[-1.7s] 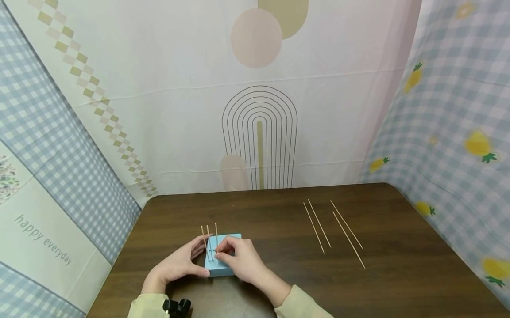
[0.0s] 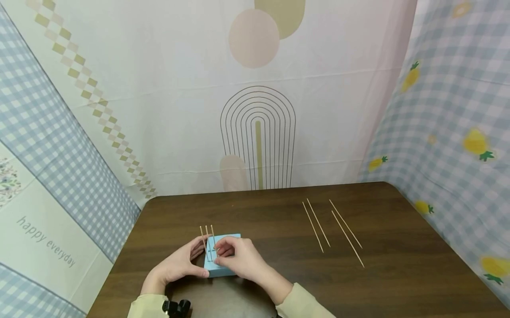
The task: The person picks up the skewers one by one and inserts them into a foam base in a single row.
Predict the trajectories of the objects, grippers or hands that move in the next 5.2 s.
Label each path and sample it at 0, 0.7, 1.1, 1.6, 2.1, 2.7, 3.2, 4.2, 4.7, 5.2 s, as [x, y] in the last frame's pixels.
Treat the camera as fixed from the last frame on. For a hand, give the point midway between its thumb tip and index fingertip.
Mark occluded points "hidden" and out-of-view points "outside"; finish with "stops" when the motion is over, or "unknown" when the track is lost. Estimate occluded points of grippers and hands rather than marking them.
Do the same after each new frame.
thin wooden skewer: [312, 227] [312, 227] [313, 227] [312, 227] [310, 227] [310, 224] [312, 218] [295, 209] [287, 211] [279, 215]
right hand: [217, 254] [306, 218] [312, 222] [313, 225] [313, 225] [312, 223] [311, 215] [296, 210] [286, 212] [280, 216]

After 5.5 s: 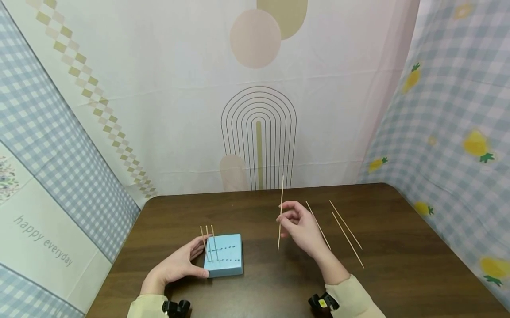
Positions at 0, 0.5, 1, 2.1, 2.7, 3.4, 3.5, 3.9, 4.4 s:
thin wooden skewer: [280, 213] [271, 212] [244, 221] [226, 236] [223, 239] [220, 240] stops
right hand: [282, 214] [269, 215] [243, 226] [224, 243] [223, 249] [222, 253] stops

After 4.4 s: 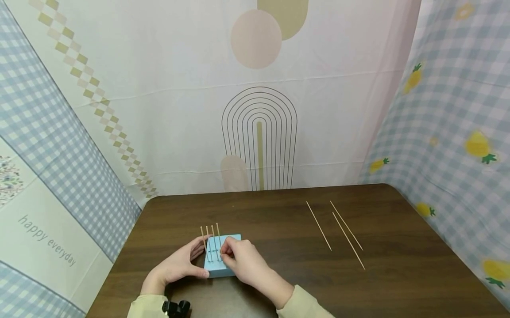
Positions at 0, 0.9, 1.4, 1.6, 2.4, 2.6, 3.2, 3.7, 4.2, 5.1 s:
right hand: [224, 255] [222, 256] [221, 255] [222, 255] [221, 255] [222, 255] [222, 254] [222, 252] [285, 222] [323, 231]

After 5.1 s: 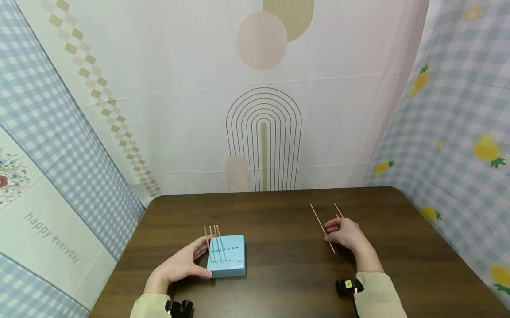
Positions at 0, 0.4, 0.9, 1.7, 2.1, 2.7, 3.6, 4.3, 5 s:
thin wooden skewer: [323, 228] [321, 227] [321, 228] [321, 228] [322, 230] [323, 228] [297, 205] [275, 209] [260, 215]
right hand: [327, 232] [327, 234] [327, 236] [326, 236] [327, 236] [326, 231] [296, 214] [273, 221] [259, 232]

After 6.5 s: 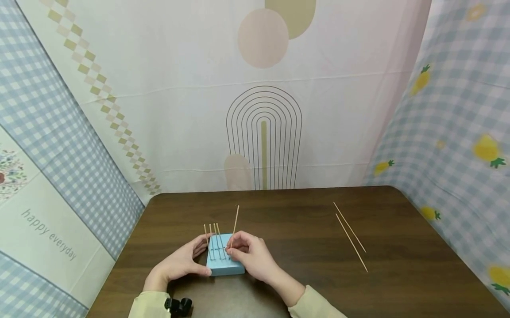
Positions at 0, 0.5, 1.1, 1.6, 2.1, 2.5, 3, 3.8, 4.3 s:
thin wooden skewer: [233, 232] [233, 232] [231, 238] [229, 239] stops

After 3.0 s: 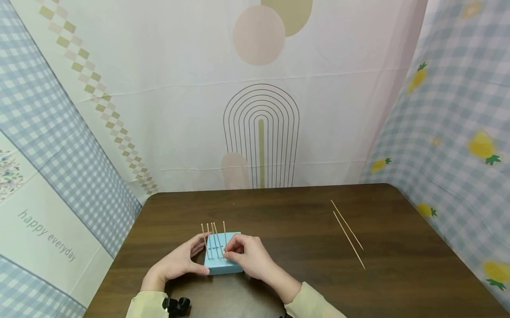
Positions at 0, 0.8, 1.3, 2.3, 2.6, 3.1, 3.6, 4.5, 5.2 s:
right hand: [227, 254] [226, 254] [225, 253] [225, 253] [228, 250] [276, 224] [340, 223] [344, 227] [342, 233]

